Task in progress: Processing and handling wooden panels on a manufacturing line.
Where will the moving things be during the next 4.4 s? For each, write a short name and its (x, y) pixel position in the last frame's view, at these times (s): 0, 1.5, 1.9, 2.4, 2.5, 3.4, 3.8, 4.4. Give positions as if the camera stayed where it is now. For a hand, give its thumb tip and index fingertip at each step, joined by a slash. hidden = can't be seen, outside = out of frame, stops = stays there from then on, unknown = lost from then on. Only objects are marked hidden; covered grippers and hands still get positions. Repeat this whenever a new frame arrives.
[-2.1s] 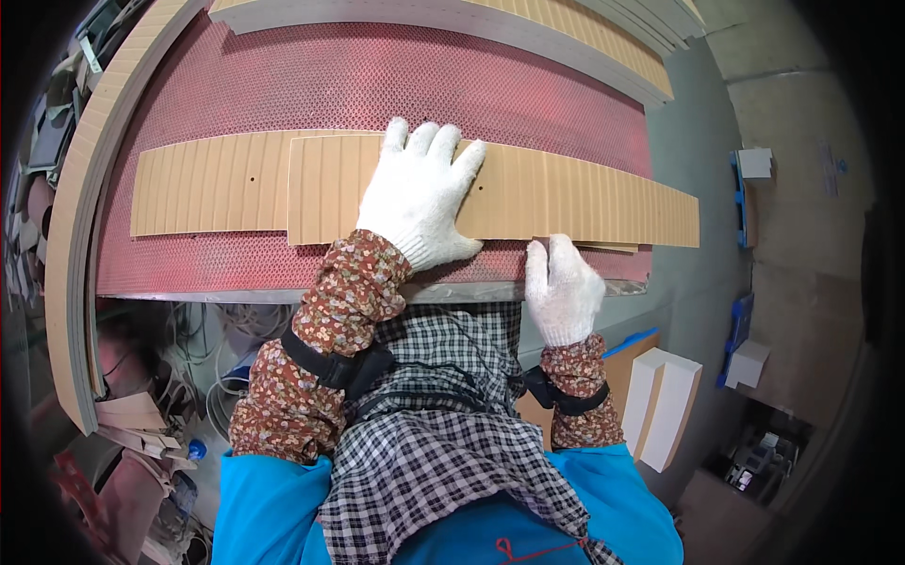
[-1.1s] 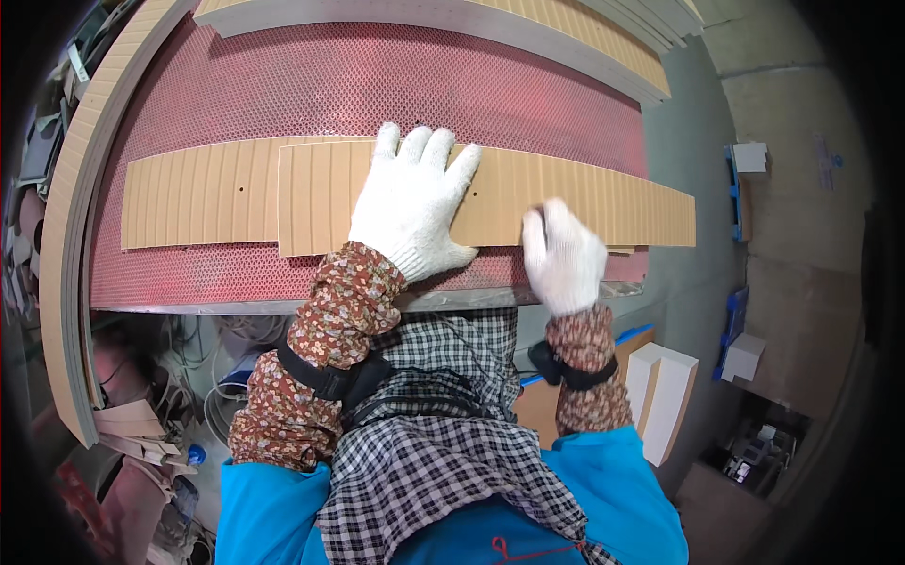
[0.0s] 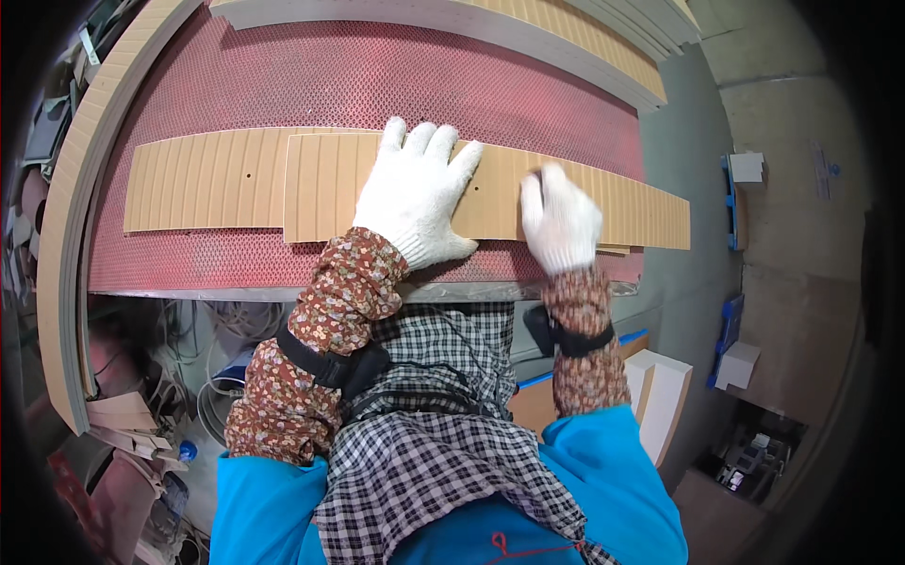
small piece of brown sandpaper: (537, 174) (526, 230) (524, 133) (527, 195) (525, 154) (512, 239) (512, 141) (514, 163)
right hand: (529, 178)/(540, 182) (518, 234)/(527, 238) (513, 135)/(527, 142) (519, 198)/(529, 203) (518, 161)/(529, 167) (504, 243)/(514, 250) (504, 152)/(518, 158) (505, 167)/(516, 169)

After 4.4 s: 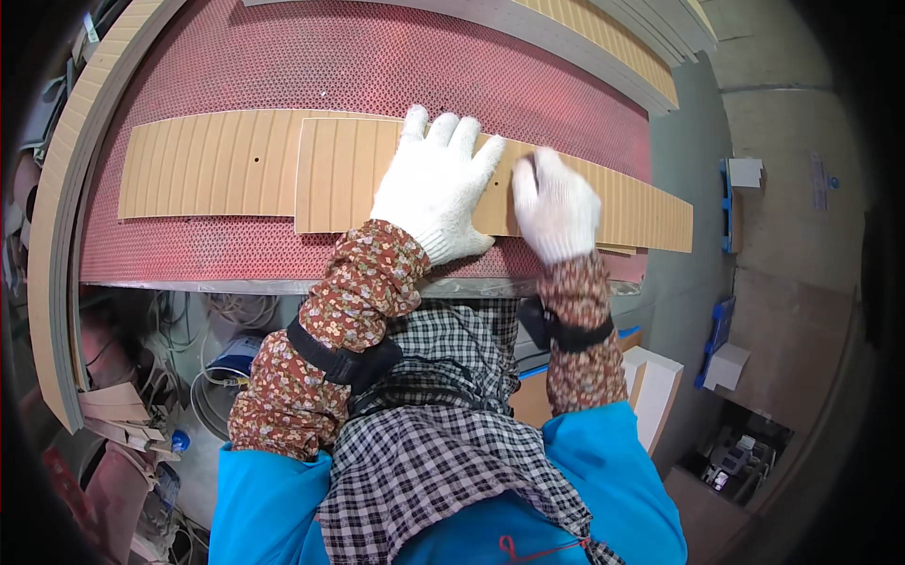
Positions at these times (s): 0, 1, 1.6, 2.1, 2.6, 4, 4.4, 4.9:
grooved tan wooden panel: (496, 184) hidden (495, 182) (506, 183) (552, 194) (563, 198) stops
small piece of brown sandpaper: (530, 158) (529, 123) (527, 259) (519, 263) (564, 247) (569, 236) (572, 147) (574, 204)
right hand: (521, 163)/(531, 165) (519, 127)/(534, 134) (518, 263)/(528, 269) (511, 268)/(522, 272) (553, 251)/(561, 255) (565, 234)/(571, 241) (568, 156)/(576, 163) (569, 205)/(574, 210)

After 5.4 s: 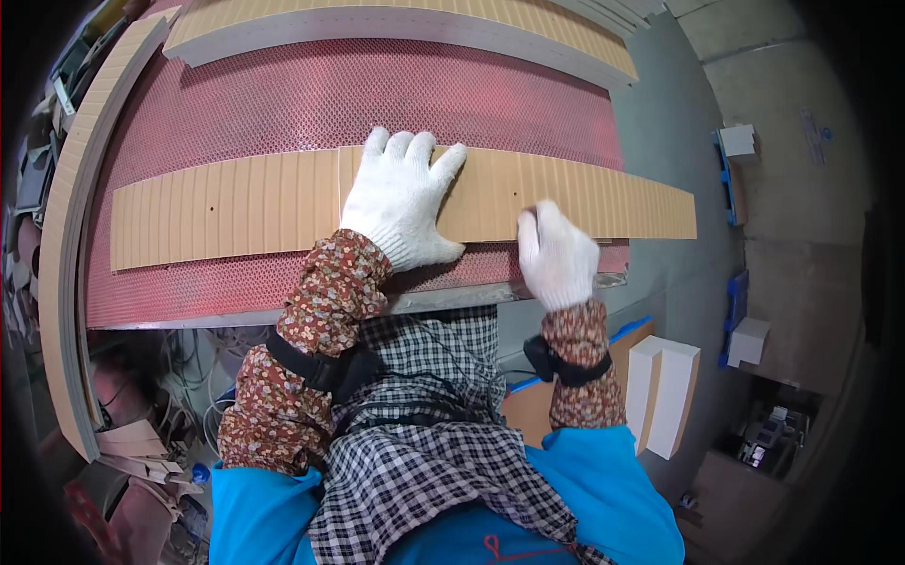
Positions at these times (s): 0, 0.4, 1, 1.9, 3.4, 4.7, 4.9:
grooved tan wooden panel: (514, 194) (515, 194) (495, 193) (495, 196) (483, 197) (517, 193) (517, 194)
small piece of brown sandpaper: (532, 210) (527, 239) (518, 159) (515, 139) (501, 144) (504, 247) (498, 239)
right hand: (525, 214)/(534, 218) (519, 245)/(530, 251) (510, 164)/(521, 168) (507, 145)/(521, 152) (493, 144)/(508, 148) (496, 254)/(507, 260) (491, 245)/(502, 249)

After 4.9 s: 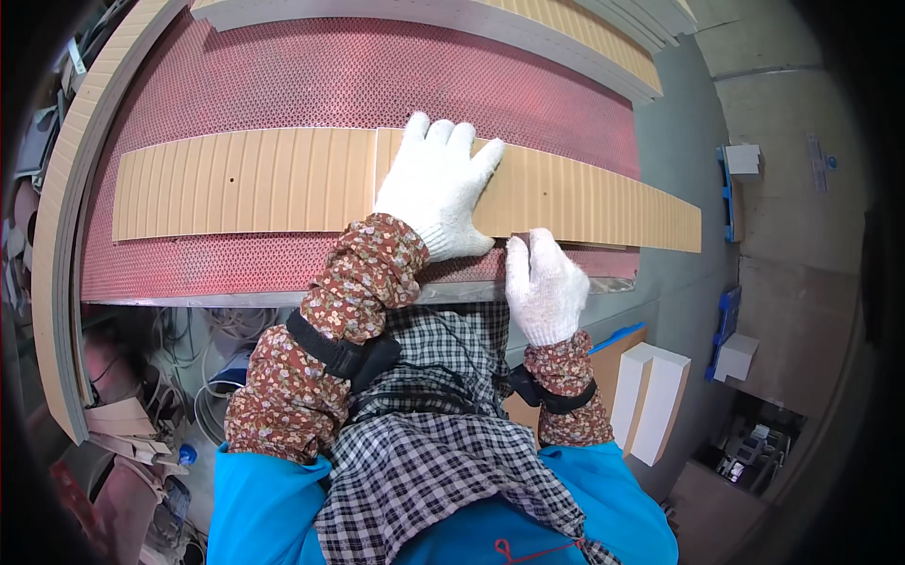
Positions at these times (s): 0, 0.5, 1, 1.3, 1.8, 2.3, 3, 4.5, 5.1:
small piece of brown sandpaper: (522, 236) (517, 131) (520, 225) (519, 139) (519, 234) (507, 232) (510, 126) (507, 237) (501, 185)
left hand: (487, 227)/(494, 141) (481, 228)/(487, 133) (486, 227)/(481, 132) (483, 227)/(481, 131) (485, 223)/(480, 136) (458, 219)/(451, 124) (447, 221)/(431, 124) (451, 217)/(433, 123) (454, 219)/(435, 125)
right hand: (515, 241)/(524, 247) (510, 133)/(522, 138) (511, 228)/(521, 233) (513, 146)/(524, 152) (511, 238)/(522, 244) (498, 236)/(511, 246) (501, 127)/(514, 131) (496, 244)/(506, 247) (494, 188)/(505, 194)

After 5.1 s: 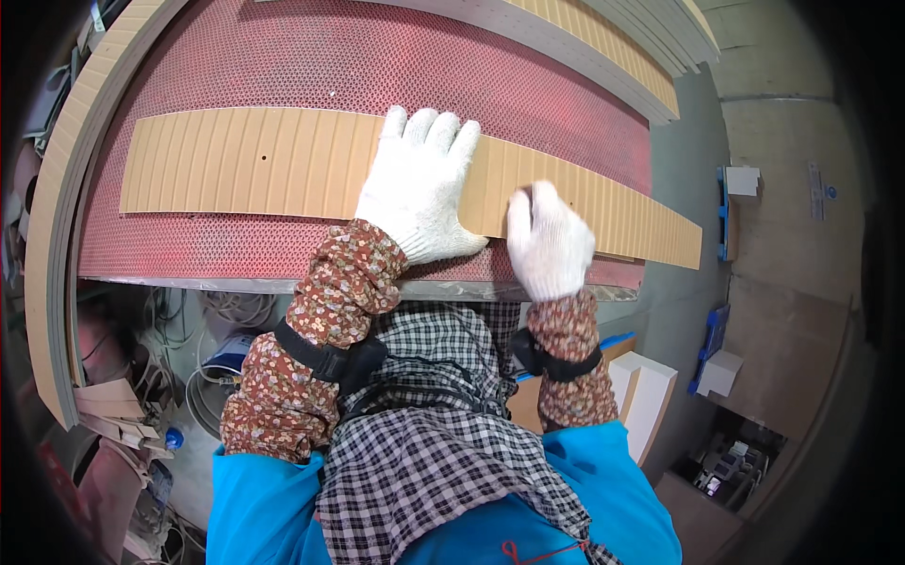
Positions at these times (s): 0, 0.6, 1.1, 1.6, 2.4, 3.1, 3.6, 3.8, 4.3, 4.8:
grooved tan wooden panel: (571, 201) (572, 204) (571, 204) (570, 203) (589, 211) (572, 204) (590, 213) (574, 205) (571, 203) (582, 203)
small piece of brown sandpaper: (526, 191) (523, 226) (530, 127) (505, 256) (515, 146) (510, 210) (514, 143) (512, 211) (496, 231) (511, 171)
right hand: (520, 193)/(528, 200) (516, 227)/(525, 233) (522, 131)/(535, 142) (503, 254)/(513, 258) (507, 157)/(519, 164) (504, 210)/(513, 214) (506, 148)/(520, 155) (504, 213)/(514, 218) (494, 237)/(502, 242) (502, 173)/(513, 179)

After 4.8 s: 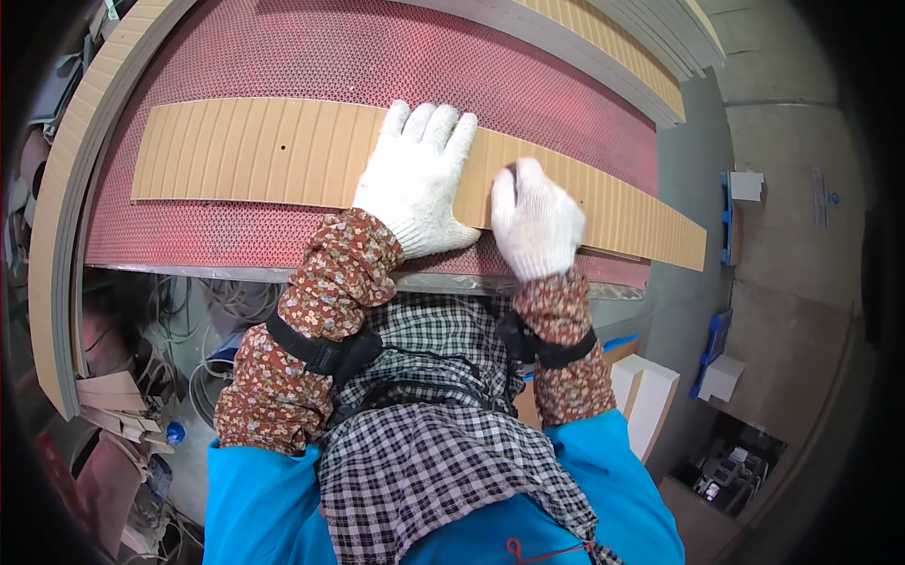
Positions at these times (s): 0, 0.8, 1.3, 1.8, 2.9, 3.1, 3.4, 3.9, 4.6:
small piece of brown sandpaper: (512, 169) (513, 173) (512, 178) (499, 224) (498, 185) (504, 141) (503, 129) (492, 232) (489, 148)
left hand: (474, 214)/(467, 115) (475, 210)/(470, 115) (474, 211)/(469, 116) (482, 212)/(470, 115) (478, 207)/(470, 117) (476, 207)/(472, 117) (473, 210)/(471, 118) (453, 214)/(466, 120) (446, 228)/(468, 123)
right hand: (503, 171)/(514, 178) (504, 175)/(516, 183) (503, 180)/(514, 185) (491, 230)/(499, 237) (489, 185)/(502, 189) (495, 143)/(509, 152) (493, 135)/(510, 144) (479, 239)/(490, 243) (480, 150)/(494, 160)

